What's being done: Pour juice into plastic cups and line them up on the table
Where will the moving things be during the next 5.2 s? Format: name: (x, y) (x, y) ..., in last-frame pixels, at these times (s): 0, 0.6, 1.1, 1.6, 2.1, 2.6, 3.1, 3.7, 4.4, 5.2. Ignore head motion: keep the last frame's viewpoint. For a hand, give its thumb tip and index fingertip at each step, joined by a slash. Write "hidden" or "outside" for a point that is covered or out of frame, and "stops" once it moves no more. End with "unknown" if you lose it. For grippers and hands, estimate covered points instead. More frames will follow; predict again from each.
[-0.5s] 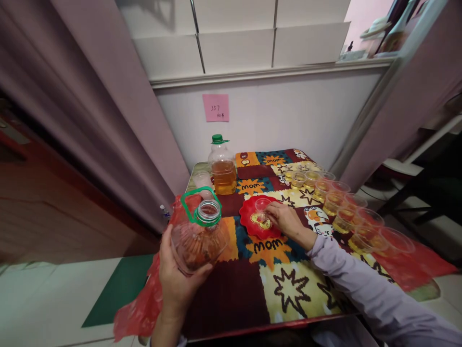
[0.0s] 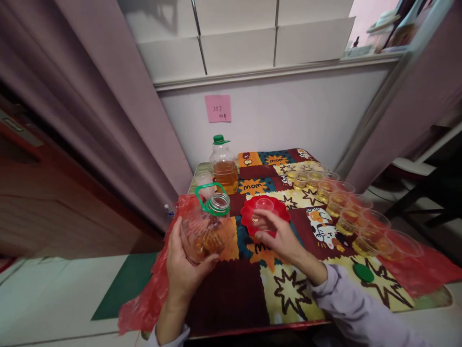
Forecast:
juice bottle with pink label: (204, 232) (220, 224) (227, 225) (227, 224) (216, 230) (219, 227) (215, 232) (208, 238) (211, 234) (214, 231)
left hand: (216, 250)/(179, 218) (230, 244)/(191, 213) (246, 247)/(204, 209) (213, 235)/(203, 218) (176, 241)/(181, 239) (191, 245)/(188, 235) (171, 243)/(182, 239) (162, 245)/(176, 243) (162, 242)/(176, 238) (168, 235)/(181, 235)
right hand: (254, 232)/(252, 213) (233, 248)/(230, 202) (245, 238)/(234, 210) (243, 226)/(240, 203) (245, 223)/(241, 200) (245, 228)/(242, 199) (248, 224)/(243, 201) unknown

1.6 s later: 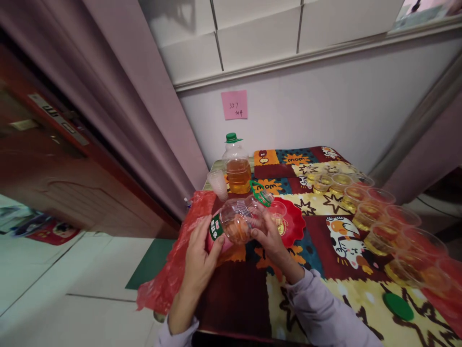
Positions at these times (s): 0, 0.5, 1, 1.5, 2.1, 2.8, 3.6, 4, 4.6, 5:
juice bottle with pink label: (232, 225) (223, 229) (227, 226) (222, 231) (216, 235) (218, 233) (219, 230) stops
left hand: (218, 235)/(210, 216) (185, 235)/(191, 233) (199, 239)/(199, 230) (181, 237)/(192, 233) (173, 237)/(186, 236) (172, 235)/(186, 233) (176, 230)/(190, 231) stops

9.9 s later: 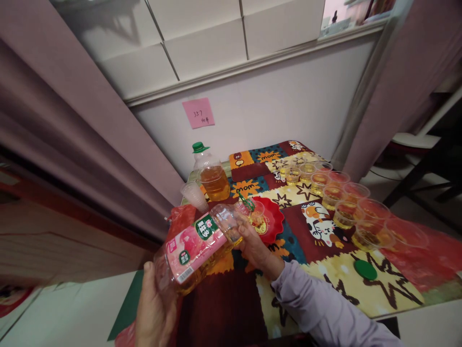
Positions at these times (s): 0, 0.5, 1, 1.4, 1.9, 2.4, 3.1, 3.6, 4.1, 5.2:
juice bottle with pink label: (202, 245) (202, 245) (202, 245) (202, 244) (202, 244) (202, 244) (207, 245) (212, 240) (209, 238) (202, 238)
clear plastic cup: (258, 219) (258, 219) (258, 219) (258, 219) (258, 219) (258, 219) (258, 219) (258, 219) (254, 217) (271, 192)
left hand: (152, 254)/(171, 252) (153, 254)/(171, 252) (153, 254)/(172, 250) (152, 255)/(172, 251) (152, 254)/(171, 251) (153, 254)/(171, 254) (167, 259)/(179, 252) (209, 267)/(186, 236) (213, 262)/(187, 234) (206, 259)/(174, 232)
right hand: (237, 227)/(231, 216) (237, 227)/(230, 216) (237, 226)/(230, 216) (237, 227)/(230, 215) (236, 226)/(230, 215) (237, 226)/(230, 216) (229, 239)/(233, 212) (218, 253)/(228, 219) (242, 223)/(245, 202) (267, 193)/(271, 176)

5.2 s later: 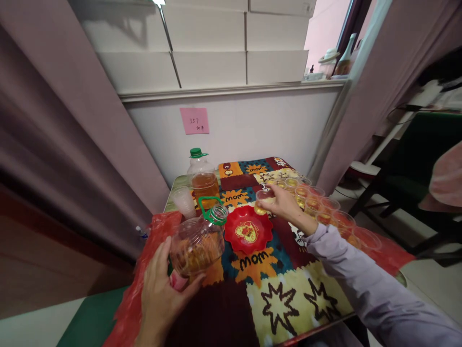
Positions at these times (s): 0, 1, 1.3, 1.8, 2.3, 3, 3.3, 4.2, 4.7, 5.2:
juice bottle with pink label: (196, 245) (196, 246) (196, 246) (197, 249) (195, 255) (193, 255) (192, 254) (200, 245) (205, 241) (193, 258)
clear plastic cup: (263, 201) (287, 196) stops
clear plastic cup: hidden hidden hidden hidden (183, 203) (179, 191) (217, 193) (248, 226) stops
left hand: (199, 268)/(167, 238) (200, 268)/(168, 239) (199, 267)/(167, 240) (200, 272)/(166, 246) (197, 278)/(161, 253) (194, 279)/(158, 254) (195, 278)/(158, 252) (203, 271)/(170, 242) (212, 266)/(178, 238) (138, 287)/(146, 265)
right hand: (259, 202)/(263, 187) (282, 198)/(287, 188) (282, 197)/(288, 187) (229, 202)/(226, 200) (184, 206)/(180, 202) (182, 193)/(183, 194) (220, 200)/(221, 203) (223, 254)/(225, 220) (215, 240)/(211, 224) (216, 238)/(213, 225)

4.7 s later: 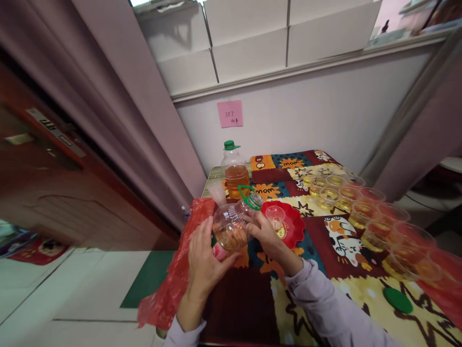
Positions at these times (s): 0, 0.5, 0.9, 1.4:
juice bottle with pink label: (233, 226) (222, 238) (225, 235) (223, 239)
left hand: (238, 249)/(211, 219) (182, 250)/(187, 235) (193, 248)/(199, 244) (187, 248)/(199, 243)
right hand: (242, 226)/(240, 211) (243, 224)/(241, 212) (241, 219)/(237, 205) (249, 217)/(244, 209)

